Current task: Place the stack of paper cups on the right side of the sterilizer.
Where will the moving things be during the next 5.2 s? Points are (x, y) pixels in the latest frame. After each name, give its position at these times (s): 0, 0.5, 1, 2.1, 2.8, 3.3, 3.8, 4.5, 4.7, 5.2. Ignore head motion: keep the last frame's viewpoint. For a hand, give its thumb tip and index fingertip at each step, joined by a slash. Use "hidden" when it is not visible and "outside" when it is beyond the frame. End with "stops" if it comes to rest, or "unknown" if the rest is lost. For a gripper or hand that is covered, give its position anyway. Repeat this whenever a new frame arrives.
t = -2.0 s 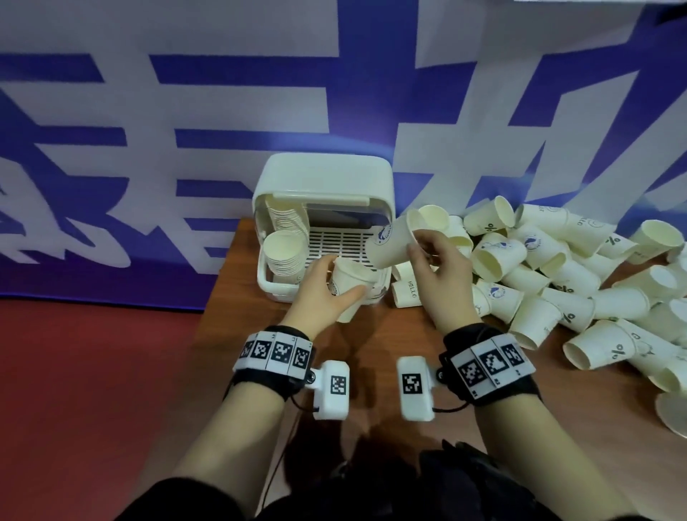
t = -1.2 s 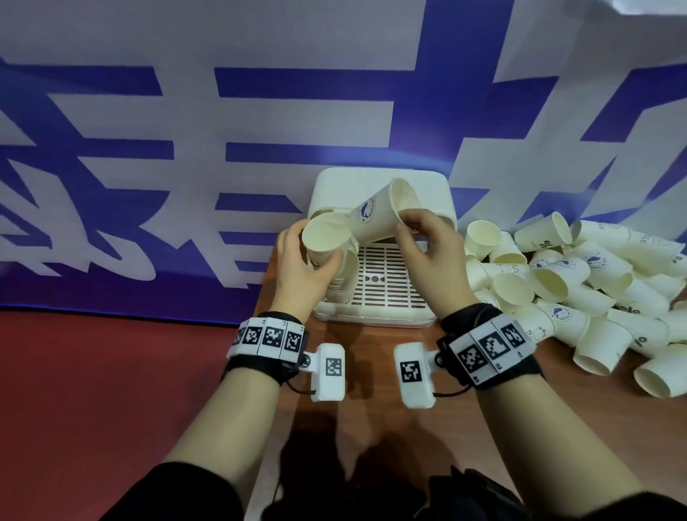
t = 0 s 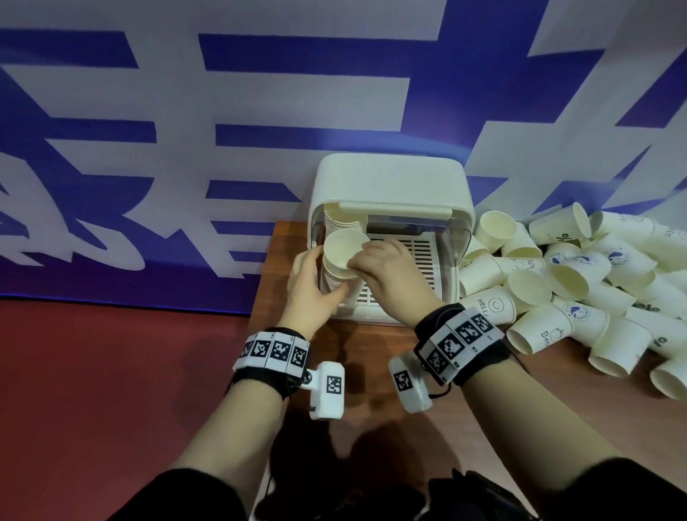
paper cup with black doodle: (539, 328) (539, 328) (539, 328) (539, 328) (539, 328) (547, 325) (544, 335) (556, 345) (549, 336) (450, 307)
paper cup with percent sign: (672, 376) (672, 376) (672, 376) (672, 376) (672, 376) (667, 371) (653, 376) (643, 400) (615, 385) (522, 340)
left hand: (351, 281)/(323, 245) (331, 270)/(324, 248) (327, 264)/(324, 253) (421, 291)/(416, 267) (556, 332)/(542, 311) (576, 337)/(552, 308) (566, 354)/(540, 323) (587, 364)/(548, 333) (585, 358)/(543, 327) (480, 328)/(440, 288)
right hand: (356, 269)/(350, 274) (353, 281)/(347, 275) (350, 280)/(344, 277) (476, 316)/(466, 310) outside/(676, 337) outside outside outside (676, 370)/(661, 365) (572, 332)/(563, 332)

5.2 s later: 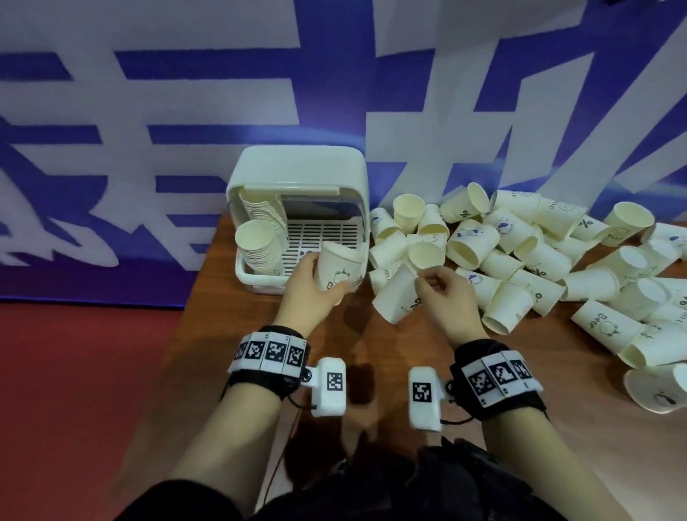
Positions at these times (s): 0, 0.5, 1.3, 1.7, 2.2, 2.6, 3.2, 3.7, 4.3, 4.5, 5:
paper cup with black doodle: (337, 269) (251, 232) (249, 218) (251, 233) (251, 241) hidden hidden hidden hidden hidden hidden
paper cup with percent sign: (398, 294) (311, 244) (272, 176) (249, 187) (246, 216) (247, 228) (251, 233) stops
HELLO smiley paper cup: (383, 278) (383, 278) (383, 278) (383, 278) (383, 278) (383, 278) (383, 278) (383, 278) (383, 278) (383, 278) (400, 276)
left hand: (350, 281)/(324, 252) (266, 248)/(230, 213) (257, 231)/(228, 207) (260, 243)/(233, 218) (250, 252)/(233, 224) (227, 226)/(228, 217) (236, 235)/(236, 223) (259, 237)/(262, 223) (373, 276)/(378, 266) (397, 282)/(393, 267) (414, 284)/(395, 257)
right hand: (422, 279)/(416, 281) (327, 241)/(320, 239) (287, 184)/(284, 180) (264, 195)/(262, 191) (248, 226)/(249, 229) (253, 238)/(252, 233) (255, 239)/(262, 217) (304, 263)/(306, 249) (436, 298)/(432, 296) (484, 297)/(479, 295) (523, 296)/(528, 277)

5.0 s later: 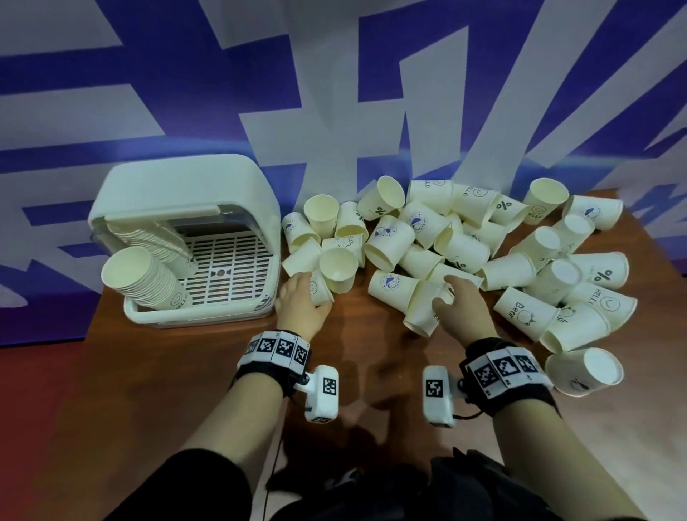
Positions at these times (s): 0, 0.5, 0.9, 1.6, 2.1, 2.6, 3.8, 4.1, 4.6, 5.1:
HELLO smiley paper cup: (316, 289) (318, 292) (321, 307) (286, 299) (184, 286) (88, 263) (116, 270) (116, 277) hidden hidden
white paper cup with small print: (427, 309) (417, 319) (413, 326) (362, 304) (258, 283) (147, 245) (99, 244) (110, 252) (128, 263) (132, 263)
left hand: (329, 298)/(307, 270) (325, 299)/(312, 275) (334, 318)/(308, 294) (301, 310)/(274, 276) (199, 299)/(161, 268) (110, 277)/(60, 243) (132, 280)/(99, 250) (116, 294)/(81, 253) (100, 266)/(104, 252) (104, 265)/(111, 252)
right hand: (438, 298)/(445, 275) (434, 302)/(432, 295) (431, 307)/(424, 308) (376, 282)/(370, 287) (262, 277)/(259, 276) (150, 251)/(149, 252) (103, 256)/(105, 256) (112, 266)/(117, 266) (128, 269)/(127, 249) (132, 270)/(142, 249)

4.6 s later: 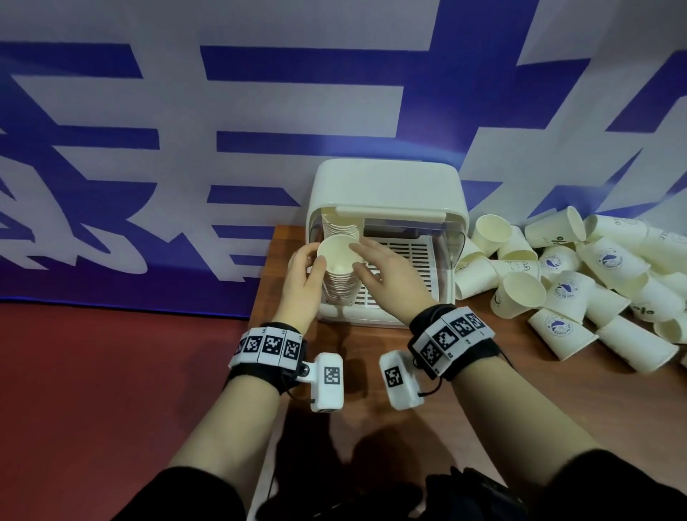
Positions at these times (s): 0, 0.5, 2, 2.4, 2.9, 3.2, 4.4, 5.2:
paper cup with blue logo: (562, 333) (562, 333) (557, 339) (551, 337) (546, 352) (552, 357) (427, 272) (330, 225)
paper cup with percent sign: (637, 344) (637, 344) (637, 344) (637, 346) (650, 349) (665, 356) (528, 269) (399, 193)
left hand: (322, 256)/(324, 243) (323, 255)/(322, 243) (580, 351)/(578, 320) (567, 352)/(585, 324) (566, 366)/(577, 333) (594, 377)/(577, 339) (465, 289)/(432, 250) (352, 239)/(318, 208)
right hand: (355, 264)/(348, 243) (355, 265)/(355, 245) (680, 352)/(674, 341) (665, 358)/(666, 358) (672, 364)/(672, 373) outside (564, 260)/(543, 254) (426, 210)/(421, 199)

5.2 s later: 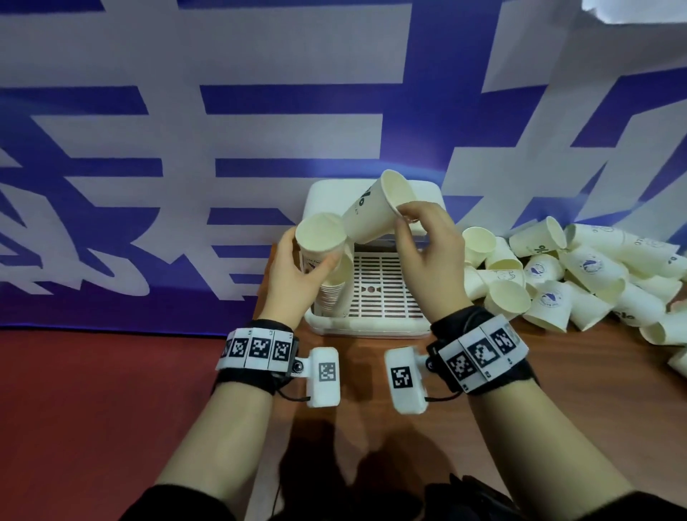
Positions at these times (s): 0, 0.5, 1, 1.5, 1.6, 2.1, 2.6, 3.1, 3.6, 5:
paper cup with blue logo: (321, 241) (326, 263) (327, 273) hidden hidden hidden hidden hidden hidden hidden
paper cup with percent sign: (379, 208) (346, 219) (334, 252) (331, 264) stops
left hand: (339, 252)/(307, 224) (342, 268)/(314, 239) (340, 285)/(314, 254) (311, 263)/(313, 254) (311, 265)/(314, 257) (307, 263)/(303, 252) (400, 279)/(405, 264) (492, 310)/(484, 286) (532, 313)/(492, 278) (525, 309)/(491, 281)
right hand: (403, 222)/(398, 212) (376, 229)/(372, 222) (349, 264)/(345, 265) (339, 275)/(338, 257) (339, 278)/(340, 257) (346, 277)/(348, 253) (461, 322)/(452, 312) (581, 319)/(571, 308) (566, 327)/(572, 291) (601, 310)/(588, 304)

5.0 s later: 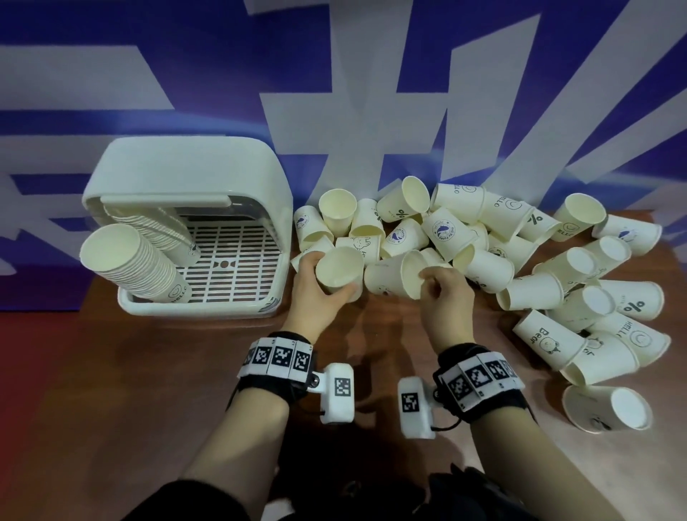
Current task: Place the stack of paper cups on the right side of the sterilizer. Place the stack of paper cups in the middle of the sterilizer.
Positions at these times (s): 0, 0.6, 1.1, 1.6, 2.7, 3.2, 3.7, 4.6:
white paper cup: (340, 272) (271, 280) (183, 272) (192, 272) (216, 284) (215, 287) hidden hidden
paper cup with blue logo: (395, 275) (342, 261) (254, 240) (208, 239) (200, 264) (205, 276) (207, 279) (193, 285)
left hand: (355, 284)/(325, 254) (286, 295)/(251, 264) (196, 287)/(152, 254) (200, 286)/(169, 251) (225, 301)/(202, 262) (207, 290)/(192, 262) (195, 287)/(195, 264) (233, 299)/(227, 266)
right hand: (431, 283)/(421, 276) (353, 281)/(359, 268) (271, 265)/(276, 257) (227, 264)/(230, 258) (213, 283)/(223, 276) (211, 291)/(222, 265) (214, 289)/(229, 257) (287, 305)/(310, 265)

